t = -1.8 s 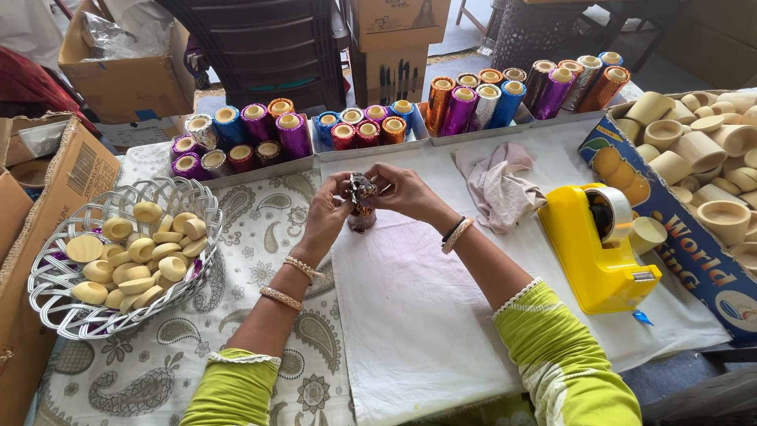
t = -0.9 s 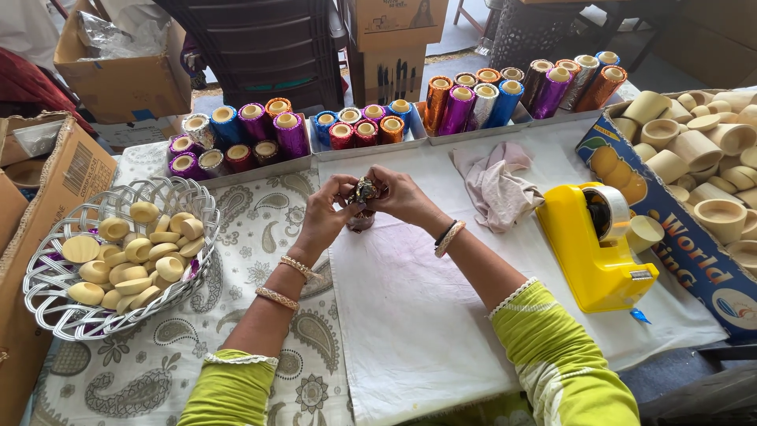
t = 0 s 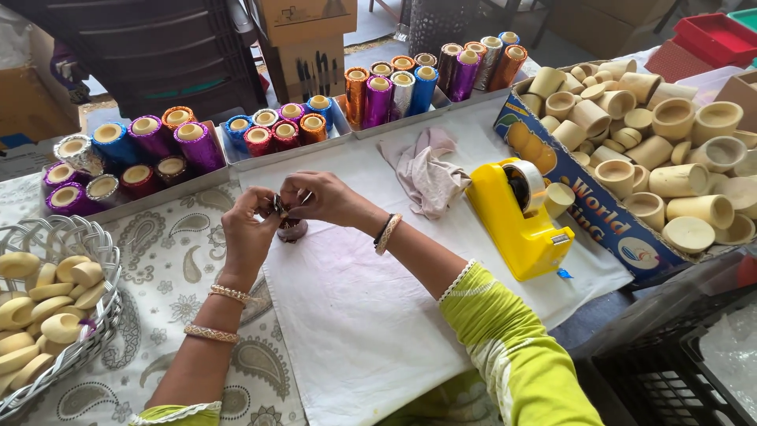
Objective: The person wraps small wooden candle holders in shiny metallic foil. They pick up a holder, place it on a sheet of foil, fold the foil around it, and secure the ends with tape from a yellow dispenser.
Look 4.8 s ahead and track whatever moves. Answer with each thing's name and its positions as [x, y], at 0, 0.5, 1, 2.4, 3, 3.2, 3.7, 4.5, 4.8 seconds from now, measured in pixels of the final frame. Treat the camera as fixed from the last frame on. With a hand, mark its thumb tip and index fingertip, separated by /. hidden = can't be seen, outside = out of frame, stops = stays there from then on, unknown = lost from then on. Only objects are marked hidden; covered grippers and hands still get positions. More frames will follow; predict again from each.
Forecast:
left hand: [282, 208]/[275, 198] [281, 210]/[278, 196] [281, 207]/[272, 195] [283, 208]/[275, 198] [285, 214]/[283, 210] [287, 216]/[285, 211] [280, 213]/[275, 203] [276, 220]/[277, 213] [280, 218]/[288, 198]
right hand: [288, 212]/[287, 198] [289, 213]/[282, 194] [292, 195]/[281, 183] [285, 204]/[282, 195] [303, 213]/[295, 201] [295, 209]/[288, 199] [289, 217]/[285, 205] [304, 226]/[283, 221] [304, 221]/[285, 223]

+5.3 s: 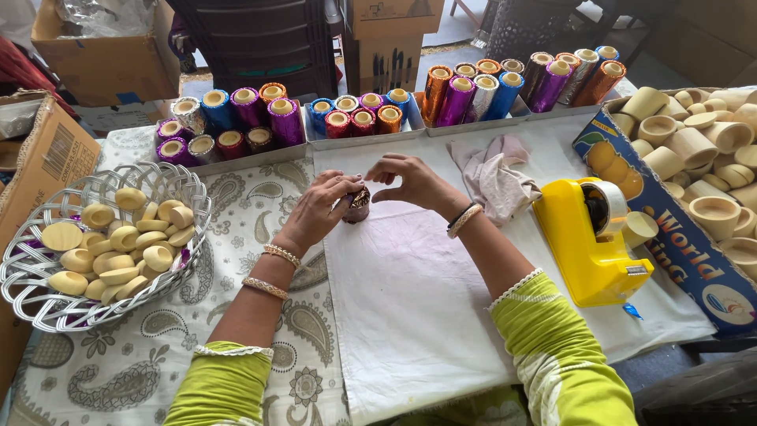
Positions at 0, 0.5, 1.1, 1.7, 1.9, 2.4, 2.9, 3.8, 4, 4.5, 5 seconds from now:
copper foil-wrapped wooden candle holder: [357, 205] [359, 205] [359, 197] [361, 195] [360, 198] [361, 195] [359, 190] stops
piece of clear tape: hidden hidden hidden hidden hidden hidden hidden [635, 244] [630, 248] [628, 273] [624, 291]
left hand: [349, 200]/[359, 188] [351, 202]/[354, 196] [364, 209]/[357, 198] [363, 204]/[360, 178] [364, 206]/[357, 192] [357, 202]/[357, 187] [356, 200]/[355, 187] [358, 199]/[356, 181] stops
right hand: [372, 202]/[368, 183] [368, 213]/[360, 196] [365, 205]/[361, 189] [370, 199]/[363, 189] [365, 196]/[360, 184] [570, 217]/[586, 214] [625, 240]/[634, 244] [645, 252]/[658, 244] [641, 258]/[658, 252] [636, 277]/[646, 274] [615, 295]/[623, 297]

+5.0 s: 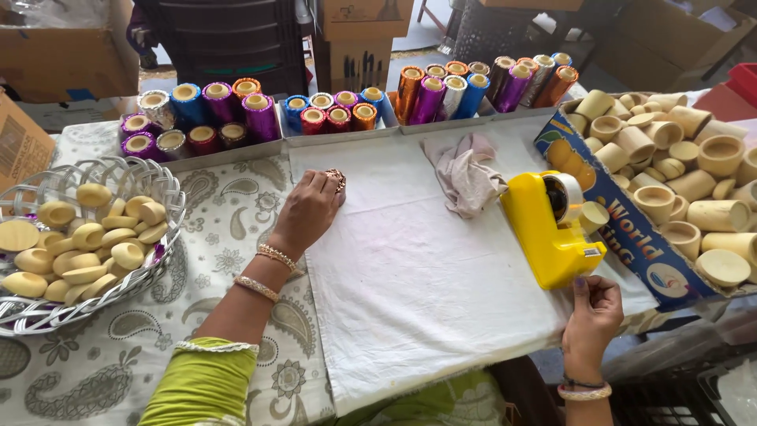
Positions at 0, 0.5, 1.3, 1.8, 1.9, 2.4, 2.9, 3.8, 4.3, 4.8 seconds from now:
piece of clear tape: [584, 276] [414, 204] hidden hidden hidden hidden hidden hidden hidden hidden
left hand: [339, 195]/[336, 178] [338, 197]/[338, 185] [342, 197]/[336, 188] [342, 199]/[338, 184] [341, 199]/[338, 187] [334, 197]/[330, 179] [332, 181]/[320, 155] [339, 209]/[330, 177] [346, 208]/[340, 178] [346, 203]/[336, 176]
right hand: [577, 280]/[583, 281] [410, 212]/[411, 200] [337, 176]/[346, 175] [340, 175]/[349, 175] [342, 174]/[349, 176] [352, 169]/[348, 176] [365, 145]/[354, 154] [344, 171]/[337, 166] [342, 167]/[343, 165] [345, 158]/[348, 147]

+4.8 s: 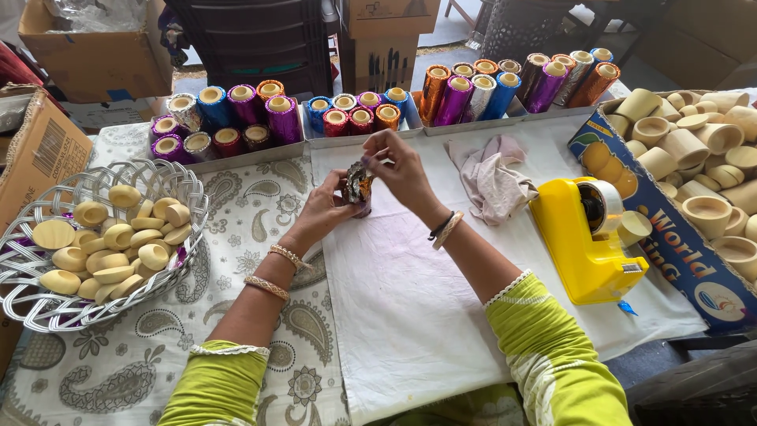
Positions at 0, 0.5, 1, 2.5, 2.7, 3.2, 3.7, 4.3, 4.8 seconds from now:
left hand: [365, 205]/[356, 178] [359, 193]/[349, 165] [354, 179]/[351, 168] [356, 195]/[350, 163] [363, 196]/[350, 163] [355, 191]/[343, 171] [350, 200]/[350, 189] [354, 206]/[356, 187] [352, 213]/[354, 192]
right hand: [365, 160]/[368, 149] [362, 204]/[353, 160] [363, 197]/[359, 160] [357, 188]/[361, 174] [365, 184]/[364, 168] [355, 188]/[356, 171] [358, 188]/[360, 184] [358, 201]/[356, 184] [374, 186]/[362, 186]

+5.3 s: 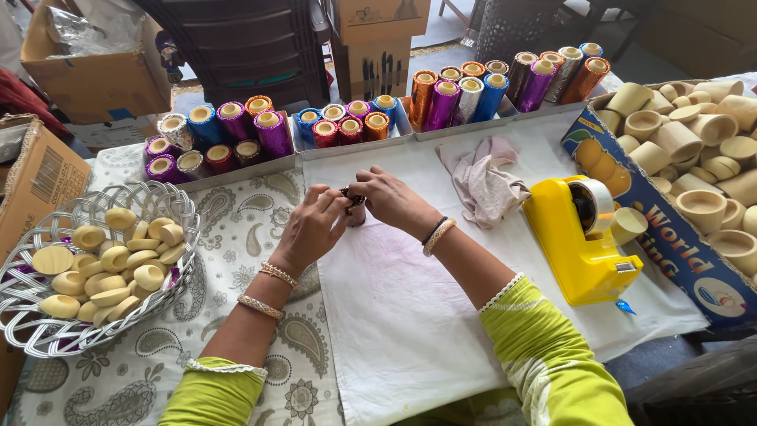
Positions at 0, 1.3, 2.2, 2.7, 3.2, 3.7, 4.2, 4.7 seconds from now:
right hand: [365, 199]/[352, 196] [353, 195]/[355, 192] [359, 188]/[359, 183] [363, 217]/[359, 204] [364, 217]/[359, 204] [362, 217]/[355, 207] [360, 214]/[357, 208] [360, 223]/[352, 205]

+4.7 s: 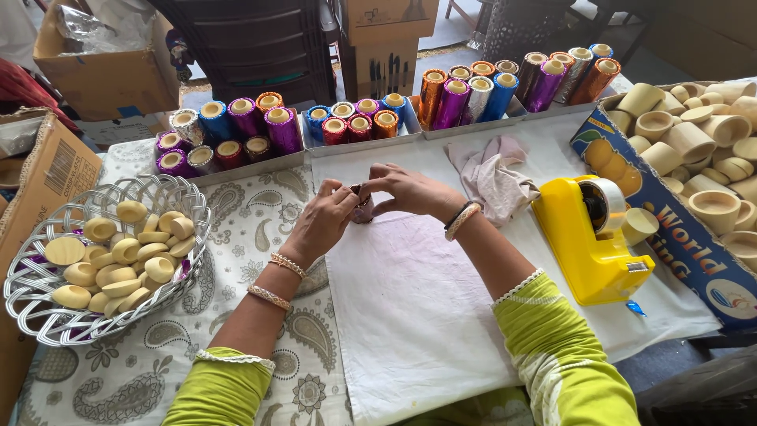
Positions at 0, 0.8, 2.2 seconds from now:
right hand: [368, 217]/[361, 200] [360, 190]/[363, 185] [369, 202]/[368, 190]

